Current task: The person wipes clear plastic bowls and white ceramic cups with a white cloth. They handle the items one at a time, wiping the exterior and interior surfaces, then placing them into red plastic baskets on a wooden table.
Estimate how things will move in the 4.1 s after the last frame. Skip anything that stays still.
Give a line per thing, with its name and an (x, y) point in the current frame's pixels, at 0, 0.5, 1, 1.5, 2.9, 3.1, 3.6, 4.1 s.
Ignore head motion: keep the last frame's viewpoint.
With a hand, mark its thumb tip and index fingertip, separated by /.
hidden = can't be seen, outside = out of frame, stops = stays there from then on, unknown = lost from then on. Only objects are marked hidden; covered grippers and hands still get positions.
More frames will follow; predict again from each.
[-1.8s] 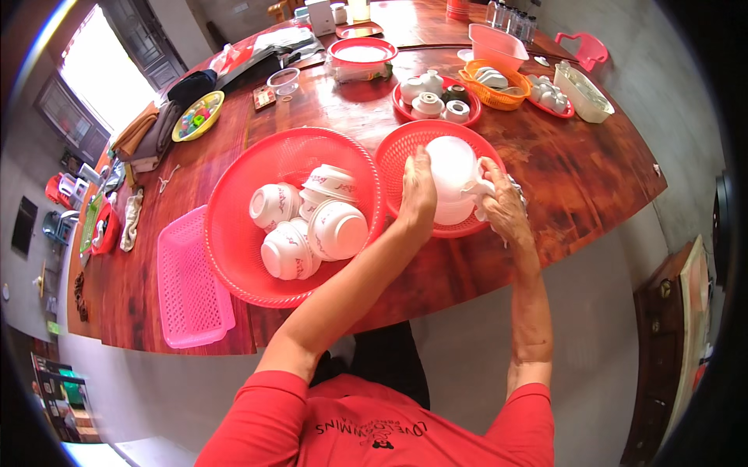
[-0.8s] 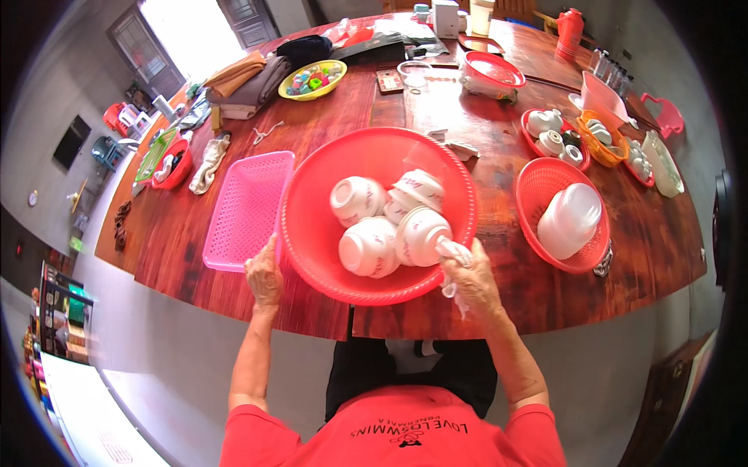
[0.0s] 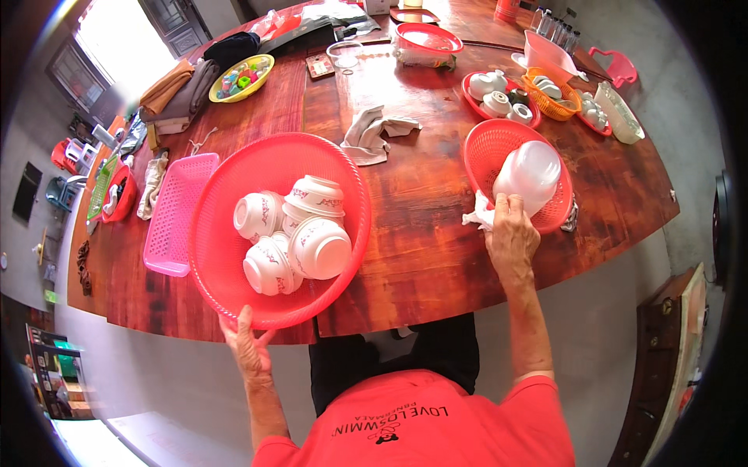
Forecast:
large red plastic basket: (280, 230) (265, 246) (265, 254) (259, 266) stops
small red perforated basket: (518, 176) (475, 204) (422, 239) stops
white wiping cloth: (480, 214) (437, 265) (383, 315) (437, 304) (418, 229) (378, 283) (392, 277) (442, 268)
clear plastic bowl: (534, 169) (534, 169) (534, 169) (534, 169) (399, 274) (393, 259) (404, 299) (407, 295)
left hand: (240, 308)/(224, 299) (232, 324)/(213, 301) (222, 331)/(210, 307) (360, 298)/(291, 248) (426, 308)/(370, 249) (419, 301)/(356, 242) (424, 331)/(377, 260) (398, 324)/(375, 253)
right hand: (489, 215)/(500, 202) (438, 255)/(455, 259) (386, 306)/(402, 306) (438, 307)/(442, 285) (427, 246)/(410, 211) (400, 312)/(394, 274) (425, 293)/(414, 274) (453, 276)/(453, 257)

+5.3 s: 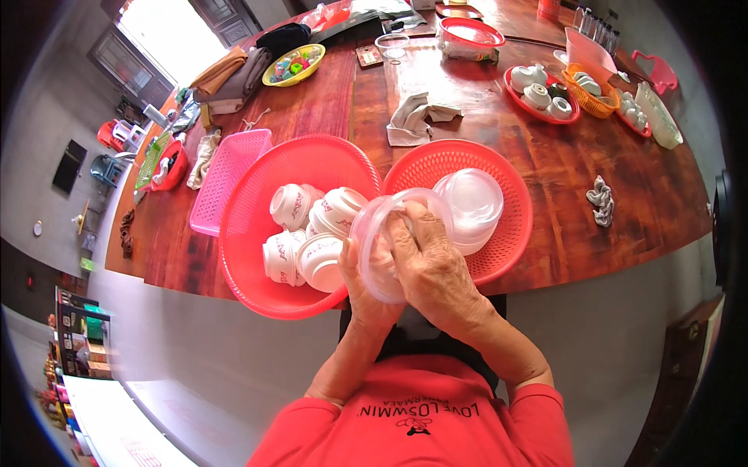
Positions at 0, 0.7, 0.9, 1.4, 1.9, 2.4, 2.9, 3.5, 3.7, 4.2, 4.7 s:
white wiping cloth: (392, 243) (376, 245) (376, 255) (382, 261) (378, 280) (377, 267) (375, 254) (414, 222) (394, 253) (434, 288) (427, 267)
clear plastic bowl: (400, 243) (384, 250) (391, 255) (408, 249) (391, 251) (381, 243) (377, 230) (393, 245) (392, 243) (394, 248) (395, 249)
left hand: (342, 242)/(385, 207) (314, 253)/(359, 214) (324, 248)/(383, 219) (349, 245)/(388, 219) (377, 294)/(343, 213) (387, 286)/(339, 214) (388, 294)/(338, 201) (378, 266)/(358, 208) (391, 271)/(360, 210) (428, 297)/(365, 213) (435, 307)/(364, 224)
right hand: (403, 253)/(393, 213) (398, 264)/(385, 224) (386, 277)/(371, 235) (397, 296)/(381, 269) (394, 306)/(370, 279) (396, 308)/(371, 288) (397, 287)/(385, 267) (419, 246)/(413, 215) (408, 277)/(403, 262) (427, 251)/(418, 250) (431, 255)/(416, 249)

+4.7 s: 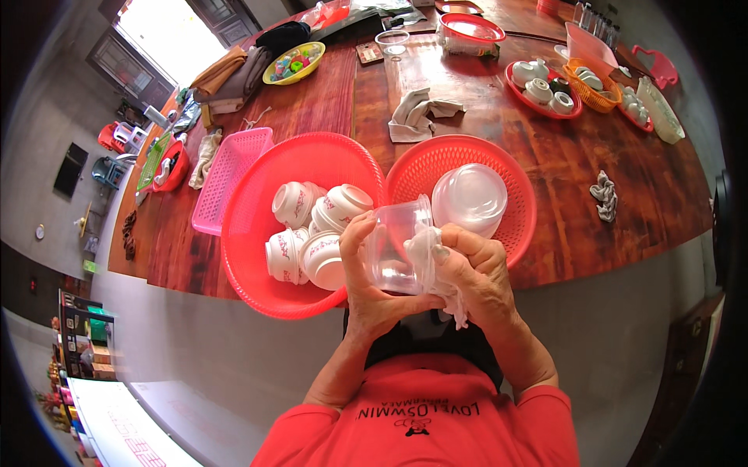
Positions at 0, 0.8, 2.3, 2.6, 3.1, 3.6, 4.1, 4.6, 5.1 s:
white wiping cloth: (431, 264) (434, 263) (436, 226) (383, 272) (383, 266) (375, 246) (394, 243) (424, 230) (367, 238)
clear plastic bowl: (399, 246) (395, 245) (418, 244) (405, 255) (403, 256) (403, 263) (404, 264) (404, 275) (370, 223)
left hand: (440, 305)/(367, 221) (430, 291)/(361, 213) (373, 256)/(385, 210) (371, 272)/(379, 215) (387, 279)/(373, 213) (442, 293)/(376, 226) (440, 298)/(364, 228) (350, 294)/(369, 226) (376, 232)/(400, 222)
right hand: (435, 252)/(420, 245) (440, 276)/(438, 260) (454, 235)/(461, 214) (408, 304)/(386, 285) (402, 296)/(388, 279) (413, 273)/(391, 245) (418, 289)/(404, 256) (432, 219)/(406, 220) (387, 271)/(381, 253)

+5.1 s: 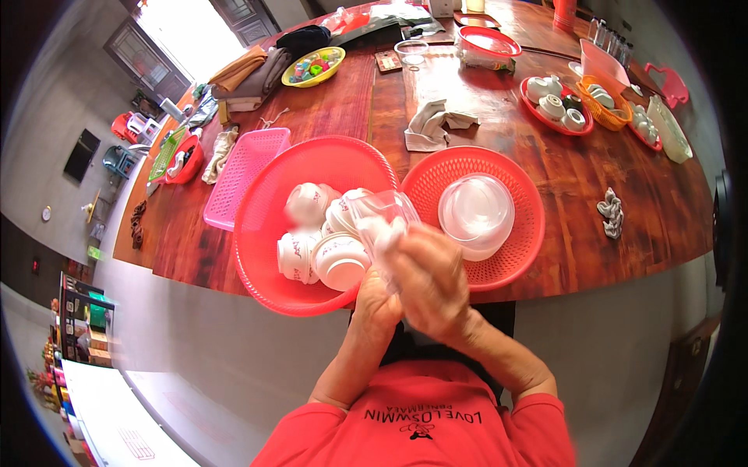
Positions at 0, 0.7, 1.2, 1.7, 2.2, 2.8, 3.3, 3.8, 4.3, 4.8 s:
white wiping cloth: (383, 238) (428, 237) (406, 237) (437, 216) (412, 206) (380, 279) (445, 242) (452, 241) (467, 263) (467, 275)
clear plastic bowl: (385, 226) (408, 262) (401, 249) (399, 258) (393, 251) (385, 233) (391, 250) (401, 255) (308, 182) (324, 174)
left hand: (389, 235)/(413, 227) (409, 256)/(412, 233) (415, 274)/(414, 260) (352, 276)/(384, 287) (358, 245)/(385, 241) (321, 239)/(359, 223) (333, 244)/(360, 233) (436, 296)/(382, 225) (330, 196)/(276, 162) (347, 180)/(316, 150)
right hand: (400, 272)/(397, 253) (427, 243)/(429, 211) (415, 260)/(414, 240) (455, 218)/(444, 204) (425, 232)/(419, 212) (401, 299)/(391, 285) (450, 238)/(447, 214) (458, 238)/(452, 224) (481, 255)/(479, 238) (478, 274)/(475, 263)

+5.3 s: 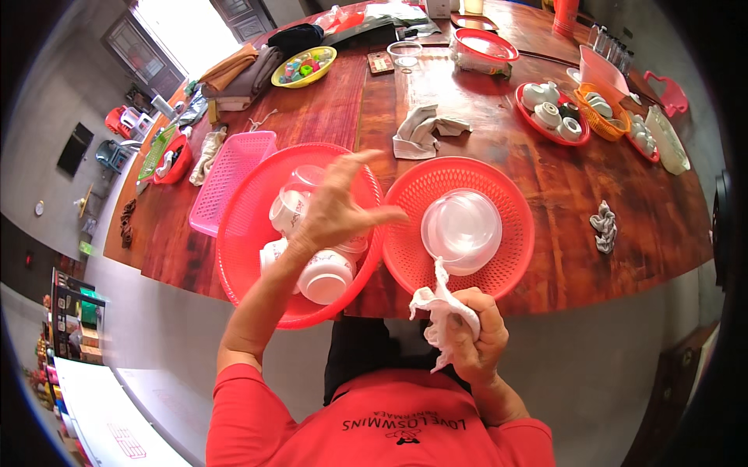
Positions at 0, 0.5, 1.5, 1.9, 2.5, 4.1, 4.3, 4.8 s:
white wiping cloth: (444, 315) (476, 315) (442, 241) (394, 250) (366, 265) (404, 285) (441, 268) (343, 308)
clear plastic bowl: (462, 226) (456, 218) (421, 290) (405, 261) (391, 252) (402, 312) (425, 319) (413, 266)
left hand: (398, 218)/(372, 150) (448, 260)/(429, 179) (416, 310)/(424, 296) (412, 301)/(405, 251) (388, 291)/(388, 250) (401, 324)/(409, 313) (414, 365)/(420, 358) (415, 327)/(411, 305)
right hand: (448, 316)/(451, 302) (487, 316)/(491, 298) (452, 245)/(446, 226) (406, 309)/(394, 274) (390, 314)/(377, 291) (412, 301)/(407, 285) (449, 262)/(436, 251) (373, 329)/(364, 315)

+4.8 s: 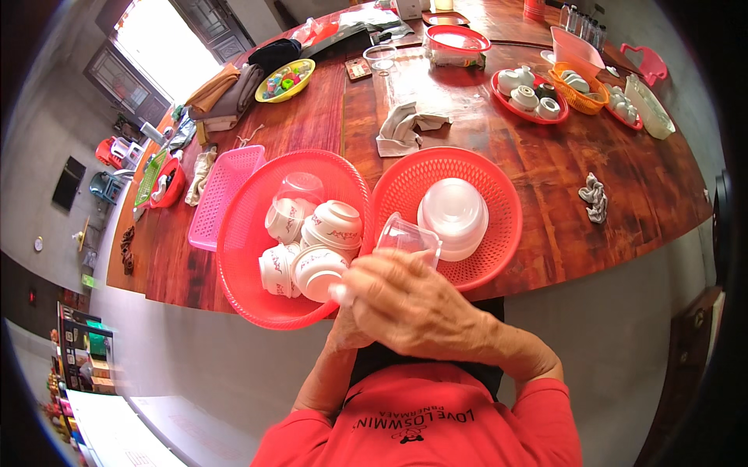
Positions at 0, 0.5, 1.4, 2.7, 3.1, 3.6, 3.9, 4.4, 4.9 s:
white wiping cloth: (341, 293) (405, 245) (403, 271) (381, 265) (371, 220) (418, 264) (428, 259) (408, 298) (378, 249)
clear plastic bowl: (406, 249) (410, 283) (400, 290) (381, 254) (379, 261) (377, 246) (378, 258) (377, 262) (385, 280)
left hand: (415, 310)/(409, 288) (430, 327)/(420, 318) (422, 335)/(415, 283) (364, 278)/(367, 265) (359, 267)/(377, 270) (316, 251)/(335, 236) (321, 259)/(342, 246) (360, 270)/(354, 232) (335, 275)/(368, 234)
right hand: (372, 313)/(362, 298) (412, 228)/(412, 218) (399, 271)/(393, 249) (380, 307)/(373, 286) (388, 251)/(382, 230) (420, 264)/(414, 251) (433, 244)/(430, 217) (412, 301)/(410, 279) (383, 284)/(373, 257)

